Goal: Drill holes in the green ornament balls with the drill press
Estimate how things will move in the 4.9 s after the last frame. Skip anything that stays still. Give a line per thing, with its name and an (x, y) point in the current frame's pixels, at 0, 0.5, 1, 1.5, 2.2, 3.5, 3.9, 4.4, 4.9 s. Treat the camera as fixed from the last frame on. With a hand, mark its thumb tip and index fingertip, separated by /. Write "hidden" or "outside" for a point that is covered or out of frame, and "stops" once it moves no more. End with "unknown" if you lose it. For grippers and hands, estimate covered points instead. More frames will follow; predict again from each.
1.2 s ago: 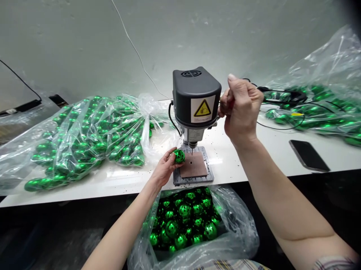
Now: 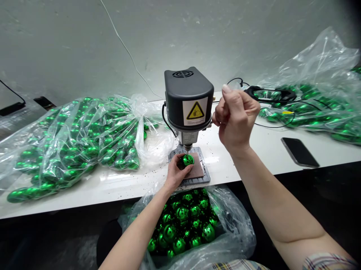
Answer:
drill press feed lever: (215, 117) (213, 132) (213, 130) (215, 105) (214, 103) (217, 108) (213, 125) (212, 131) (215, 110)
shiny green ornament ball: (188, 160) (188, 161) (188, 161) (180, 225) hidden hidden hidden hidden hidden
shiny green ornament ball: hidden hidden hidden hidden (146, 129) (187, 161) (187, 161) (187, 161) (180, 177)
left hand: (193, 165)/(186, 156) (192, 165)/(186, 156) (193, 165)/(185, 155) (182, 187)/(177, 179) (151, 129)/(150, 125) (191, 165)/(185, 156) (192, 166)/(185, 156) (191, 165)/(185, 156) (186, 181)/(179, 171)
right hand: (225, 87)/(229, 117) (218, 138)/(231, 154) (220, 128)/(229, 149) (214, 79)/(224, 102) (215, 77)/(222, 102) (220, 76)/(226, 105) (225, 102)/(229, 131) (217, 142)/(229, 157) (219, 80)/(227, 106)

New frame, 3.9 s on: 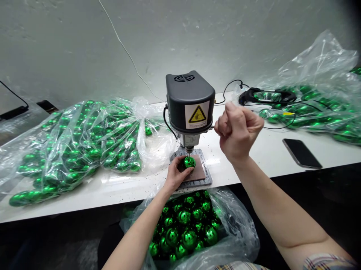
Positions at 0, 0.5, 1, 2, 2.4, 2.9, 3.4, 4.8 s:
drill press feed lever: (215, 127) (214, 134) (217, 112) (216, 110) (218, 112) (219, 112) (218, 121) (215, 130)
shiny green ornament ball: (189, 163) (189, 163) (182, 179) hidden hidden hidden hidden hidden
shiny green ornament ball: (148, 130) (148, 130) (148, 130) (154, 137) (179, 158) (191, 162) stops
left hand: (194, 168)/(187, 158) (193, 168)/(187, 158) (188, 183)/(181, 174) (156, 135)/(153, 133) (179, 161)/(174, 152) (192, 168)/(187, 157) stops
right hand: (227, 105)/(231, 133) (219, 144)/(232, 160) (220, 83)/(229, 109) (218, 83)/(227, 110) (225, 76)/(227, 108) (231, 72)/(229, 109) (230, 87)/(231, 119) (229, 123)/(230, 148)

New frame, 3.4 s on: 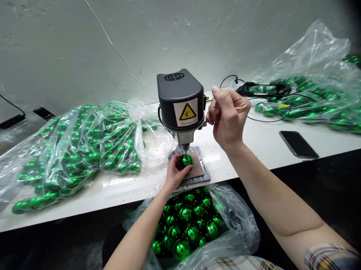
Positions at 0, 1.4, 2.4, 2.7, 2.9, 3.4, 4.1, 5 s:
drill press feed lever: (208, 118) (206, 126) (208, 105) (208, 104) (207, 103) (207, 105) (208, 104) (206, 124)
shiny green ornament ball: hidden hidden hidden (146, 134) (149, 137) (169, 157) (186, 161) (187, 161)
left hand: (192, 165)/(185, 156) (191, 166)/(184, 157) (150, 143)/(149, 142) (152, 136)/(150, 131) (147, 135)/(147, 133) (169, 155)/(170, 155) (191, 166)/(184, 155) (193, 166)/(184, 155)
right hand: (215, 83)/(221, 115) (219, 119)/(222, 143) (203, 73)/(212, 97) (204, 73)/(211, 97) (204, 75)/(212, 97) (207, 75)/(212, 98) (206, 72)/(214, 97) (216, 95)/(219, 124)

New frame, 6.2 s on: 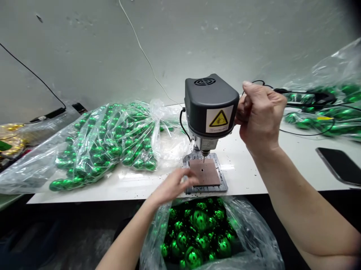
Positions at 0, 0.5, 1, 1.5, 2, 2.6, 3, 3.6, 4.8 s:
drill press feed lever: (240, 113) (239, 114) (238, 113) (239, 113) (241, 114) (240, 114) (241, 115) (241, 114) (236, 137)
shiny green ornament ball: hidden hidden hidden (175, 153) (186, 165) (185, 166) (194, 164) (202, 164) (204, 166)
left hand: (196, 175)/(195, 173) (169, 135)/(168, 134) (166, 138)/(163, 134) (176, 154)/(175, 148) (181, 160)/(183, 160) (181, 163)/(181, 161) (198, 168)/(190, 159) (207, 172)/(200, 159) (209, 171)/(201, 162)
right hand: (244, 84)/(250, 110) (241, 85)/(249, 109) (240, 88)/(248, 111) (244, 84)/(249, 110) (251, 76)/(250, 110) (248, 83)/(251, 109) (258, 72)/(251, 110) (259, 72)/(254, 111) (247, 143)/(256, 160)

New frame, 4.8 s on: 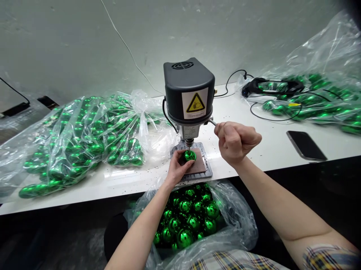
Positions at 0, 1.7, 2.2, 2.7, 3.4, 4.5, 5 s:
drill press feed lever: (214, 124) (215, 95) (216, 95) (215, 98) (216, 95) (216, 99) (215, 106)
shiny green ornament ball: hidden hidden hidden (157, 140) (179, 153) (189, 156) (190, 156)
left hand: (194, 160)/(187, 153) (154, 127)/(147, 132) (153, 141)/(147, 139) (158, 141)/(156, 137) (181, 155)/(178, 147) (194, 160)/(188, 150) (195, 161)/(188, 150)
right hand: (223, 129)/(232, 145) (212, 63)/(220, 88) (212, 65)/(219, 89) (213, 66)/(220, 89) (216, 63)/(224, 86) (223, 55)/(227, 94) (220, 70)/(228, 100)

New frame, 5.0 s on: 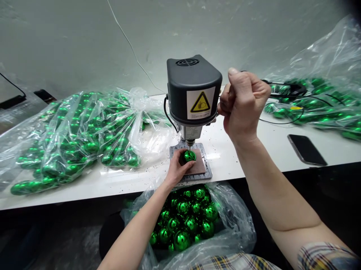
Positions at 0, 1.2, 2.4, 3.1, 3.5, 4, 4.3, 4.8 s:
drill press feed lever: (221, 106) (218, 127) (220, 93) (220, 96) (221, 97) (222, 98) (223, 97) (222, 111)
shiny green ornament ball: hidden hidden hidden (148, 131) (167, 155) (181, 155) (187, 157) (190, 156)
left hand: (194, 161)/(188, 151) (193, 161)/(187, 150) (153, 127)/(150, 120) (154, 136)/(151, 128) (164, 153)/(167, 152) (183, 156)/(179, 149) (191, 160)/(187, 151) (195, 160)/(190, 149)
right hand: (229, 68)/(235, 101) (225, 136)/(232, 153) (219, 64)/(227, 91) (221, 62)/(227, 92) (224, 65)/(230, 91) (229, 53)/(232, 91) (231, 51)/(233, 91) (236, 74)/(234, 110)

